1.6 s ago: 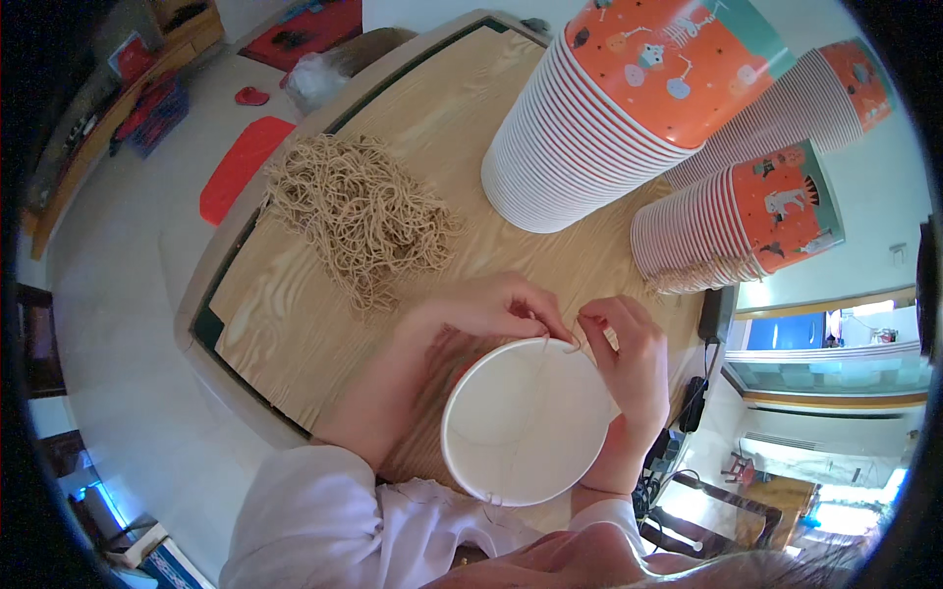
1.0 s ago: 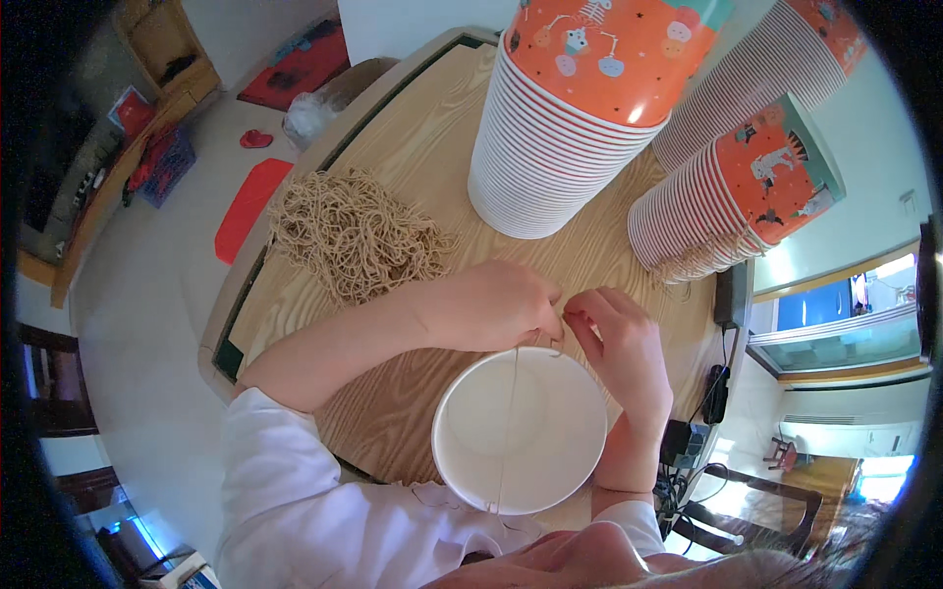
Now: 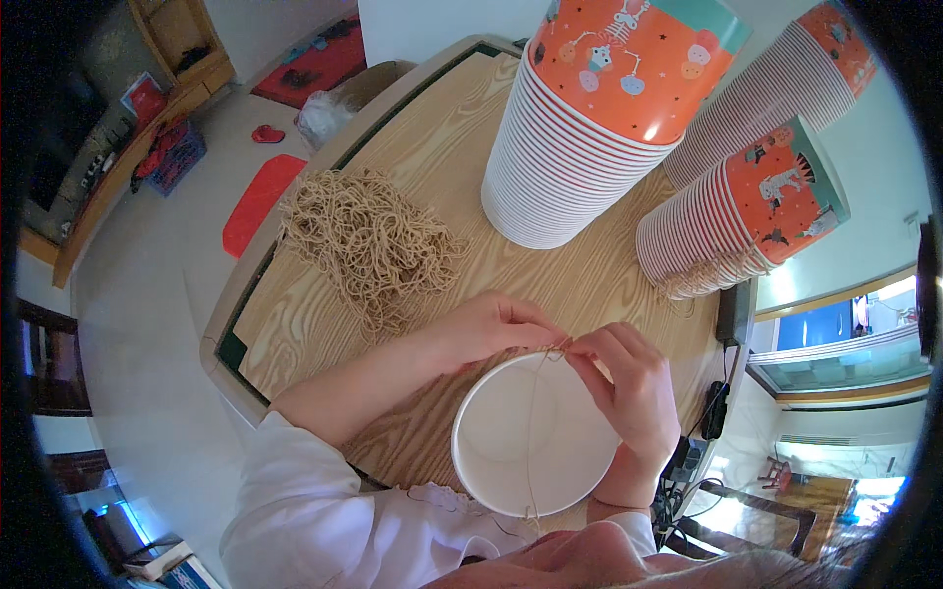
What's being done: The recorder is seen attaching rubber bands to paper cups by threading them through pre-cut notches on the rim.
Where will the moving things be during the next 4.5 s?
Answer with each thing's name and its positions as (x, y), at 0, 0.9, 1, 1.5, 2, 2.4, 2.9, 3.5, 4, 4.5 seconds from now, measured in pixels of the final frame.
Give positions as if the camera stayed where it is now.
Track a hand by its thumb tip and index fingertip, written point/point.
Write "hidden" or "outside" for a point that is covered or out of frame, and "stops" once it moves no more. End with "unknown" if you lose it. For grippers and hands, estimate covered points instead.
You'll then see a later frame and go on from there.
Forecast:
left hand: (553, 339)/(562, 341) (550, 342)/(552, 334) (550, 348)/(552, 338) (551, 342)/(551, 332) (552, 335)/(558, 320) (555, 344)/(557, 330) (552, 338)/(553, 329) (556, 337)/(555, 327) (556, 336)/(559, 327) (562, 348)/(566, 332)
right hand: (575, 360)/(583, 351) (576, 343)/(579, 325) (573, 346)/(574, 328) (563, 350)/(566, 342) (569, 340)/(570, 334) stops

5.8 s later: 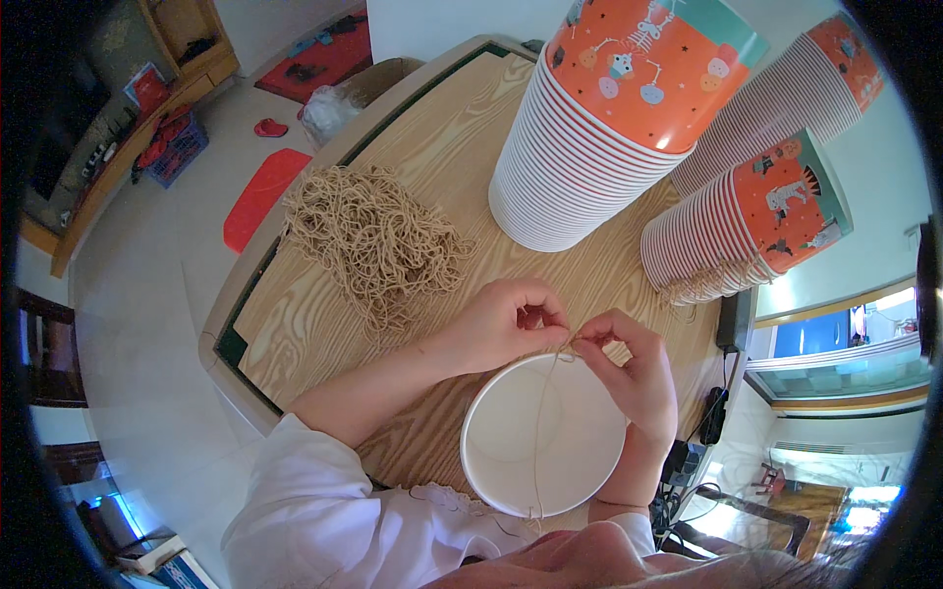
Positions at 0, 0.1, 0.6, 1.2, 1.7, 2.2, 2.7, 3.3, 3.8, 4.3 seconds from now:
tan string band: (539, 409) (537, 409) (534, 409) (531, 408) (535, 405) (536, 405) (548, 400) (552, 398) (553, 400) (564, 406)
left hand: (564, 339)/(558, 329) (562, 340)/(560, 332) (560, 348)/(566, 340) (560, 344)/(564, 333) (558, 333)/(560, 324) (557, 329)/(557, 323) (552, 310)/(554, 310) (548, 291)/(550, 298) (546, 290)/(549, 295) (562, 333)/(559, 323)
right hand: (577, 349)/(581, 337) (575, 349)/(580, 337) (573, 350)/(586, 336) (570, 351)/(579, 336) (576, 339)/(579, 328) (576, 337)/(580, 326) (582, 334)/(584, 328) (578, 354)/(582, 332) (558, 369)/(551, 338) (585, 333)/(593, 322)

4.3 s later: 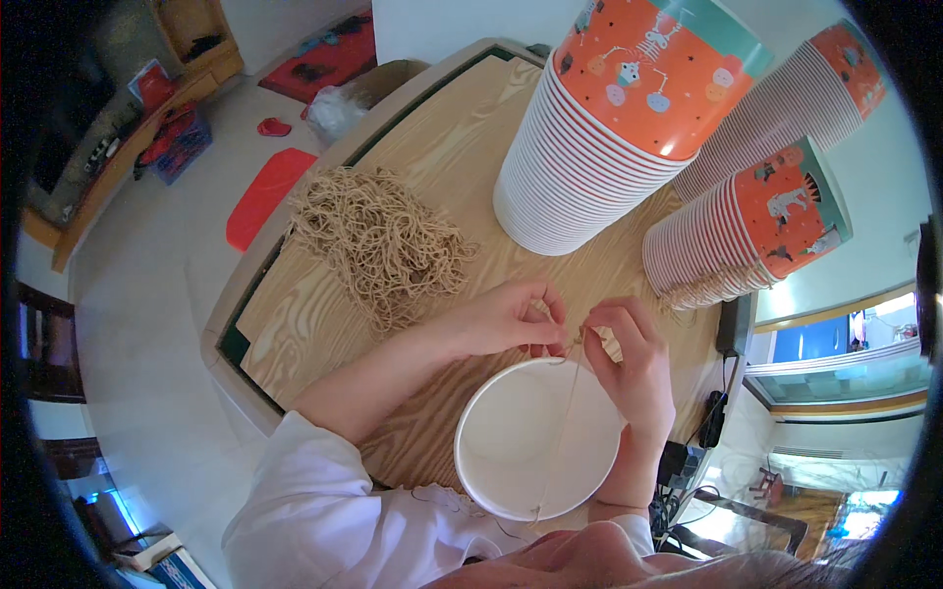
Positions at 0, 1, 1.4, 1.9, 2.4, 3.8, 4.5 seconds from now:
tan string band: (567, 408) (538, 410) (538, 409) (547, 414) (556, 412) (546, 415) (559, 415)
left hand: (566, 335)/(562, 325) (561, 349)/(557, 346) (560, 350)/(557, 345) (559, 339)/(559, 337) (559, 352)/(571, 331) (558, 349)/(569, 320) (546, 352)/(564, 325)
right hand: (588, 336)/(596, 326) (579, 361)/(588, 338) (591, 341)/(595, 332) (573, 366)/(575, 342) (571, 362)/(576, 350) (575, 358)/(583, 345) (596, 344)/(602, 338)

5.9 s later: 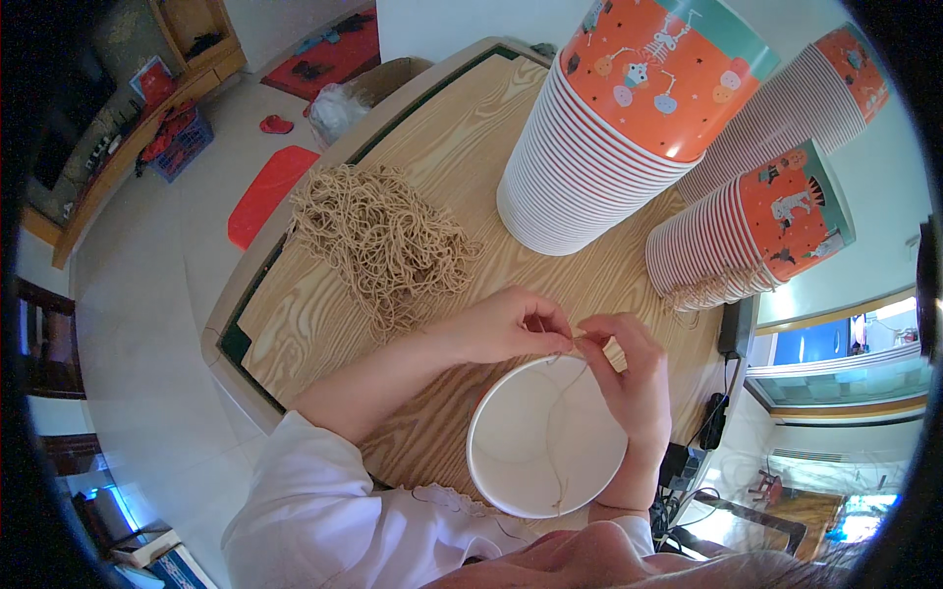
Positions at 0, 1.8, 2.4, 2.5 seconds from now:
orange paper cup with white interior: (547, 436) (511, 448) (615, 297) (637, 296)
tan string band: (551, 417) (517, 449) hidden hidden
left hand: (566, 350)/(565, 348) (482, 406)/(477, 394) (516, 401)/(572, 339) (533, 426)/(594, 364)
right hand: (585, 346)/(588, 333) (594, 384)/(599, 361) (660, 367)/(668, 305) (685, 366)/(697, 304)

